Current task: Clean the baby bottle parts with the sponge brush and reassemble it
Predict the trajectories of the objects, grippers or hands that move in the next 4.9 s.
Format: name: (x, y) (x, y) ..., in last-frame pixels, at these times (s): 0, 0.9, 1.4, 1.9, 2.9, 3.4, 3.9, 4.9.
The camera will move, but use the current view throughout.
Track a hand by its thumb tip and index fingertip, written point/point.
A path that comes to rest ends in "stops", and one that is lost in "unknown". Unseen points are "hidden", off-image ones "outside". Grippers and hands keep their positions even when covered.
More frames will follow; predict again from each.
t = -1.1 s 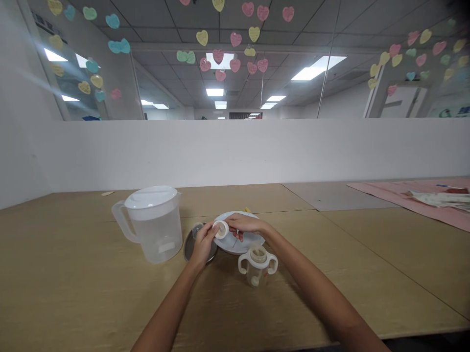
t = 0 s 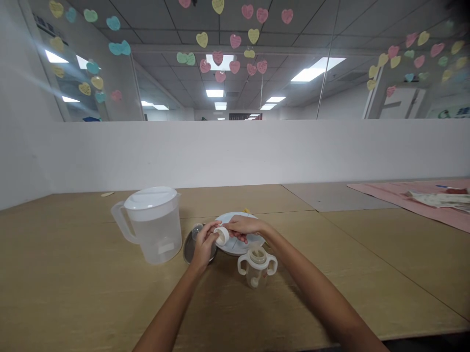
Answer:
white bottle collar with nipple: (222, 236) (230, 234) (227, 234) (225, 233) (228, 228) (228, 232) (229, 229) (253, 247)
left hand: (219, 232)/(221, 226) (226, 238)/(225, 236) (223, 235)/(222, 235) (223, 233)/(224, 224) (224, 233)/(223, 226) (222, 235)/(223, 231) (224, 232)/(223, 229) (256, 270)/(246, 241)
right hand: (220, 226)/(232, 235) (223, 222)/(236, 232) (218, 221)/(226, 229) (220, 225)/(223, 232) (223, 217)/(232, 223) (218, 222)/(231, 229) (219, 218)/(231, 224) (249, 236)/(252, 239)

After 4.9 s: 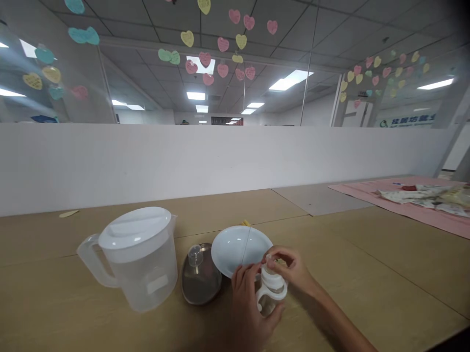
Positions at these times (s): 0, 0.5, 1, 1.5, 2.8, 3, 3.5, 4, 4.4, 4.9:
left hand: (277, 302)/(262, 268) (274, 297)/(266, 271) (275, 297)/(266, 276) (273, 299)/(265, 275) (273, 297)/(269, 269) (272, 296)/(269, 270) (274, 297)/(270, 271) stops
right hand: (266, 261)/(268, 263) (273, 280)/(270, 264) (288, 276)/(282, 273) (283, 320)/(276, 302) (295, 265)/(281, 264) (294, 264)/(278, 264) (292, 258)/(283, 265) (289, 255)/(277, 264) (288, 253)/(282, 267) (287, 255)/(281, 268)

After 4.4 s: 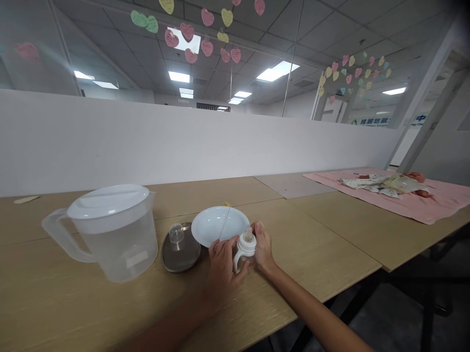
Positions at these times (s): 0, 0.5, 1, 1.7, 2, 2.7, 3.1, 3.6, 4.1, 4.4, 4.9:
right hand: (258, 224)/(253, 237) (257, 226)/(252, 238) (254, 222)/(241, 232) (252, 231)/(248, 235) (251, 232)/(249, 234) (251, 232)/(251, 233) (250, 231)/(249, 233) (253, 222)/(253, 229) (250, 237)/(248, 235) (251, 237)/(251, 234) (252, 230)/(250, 234)

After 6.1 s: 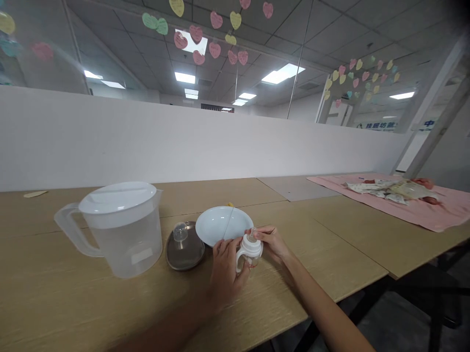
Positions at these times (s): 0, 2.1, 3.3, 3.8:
clear plastic bottle cap: (181, 233) hidden (252, 236) (251, 235)
left hand: (245, 261)/(246, 242) (195, 232)/(193, 234) (254, 240)/(262, 229) (251, 238)/(260, 229)
right hand: (252, 235)/(250, 233) (275, 219)/(260, 228) (258, 229)/(259, 244) (258, 228)/(257, 244)

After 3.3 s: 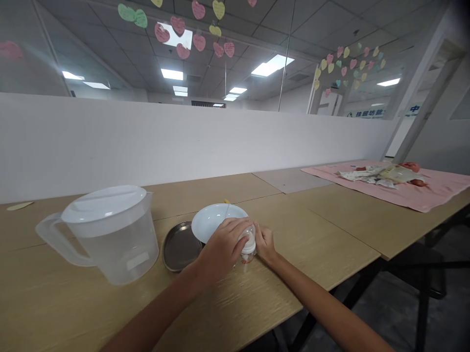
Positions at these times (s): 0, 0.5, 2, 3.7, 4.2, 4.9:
left hand: (249, 236)/(256, 224) (246, 234)/(254, 225) (247, 232)/(252, 222) (216, 216)/(195, 246) (237, 268)/(214, 254) (233, 224)/(204, 236)

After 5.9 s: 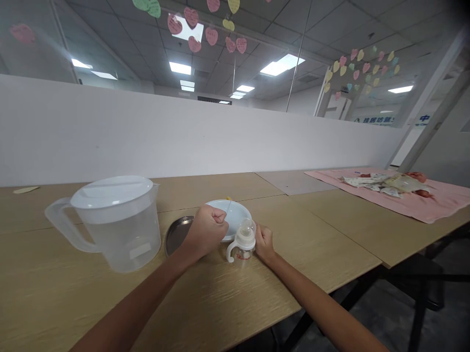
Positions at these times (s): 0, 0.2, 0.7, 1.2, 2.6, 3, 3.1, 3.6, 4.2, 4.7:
left hand: (220, 226)/(209, 223) (221, 229)/(211, 224) (219, 238)/(212, 229) (220, 242)/(216, 232) (214, 244)/(197, 237) (209, 245)/(192, 239) (210, 245)/(193, 239) (220, 222)/(215, 226) (248, 230)/(249, 215) (253, 238)/(250, 219)
right hand: (255, 224)/(258, 239) (254, 224)/(258, 240) (257, 264)/(246, 257) (223, 296)/(216, 287) (205, 316)/(187, 323) (194, 304)/(187, 318) (200, 304)/(184, 325) (249, 242)/(240, 244) (257, 222)/(247, 226) (254, 221)/(252, 236)

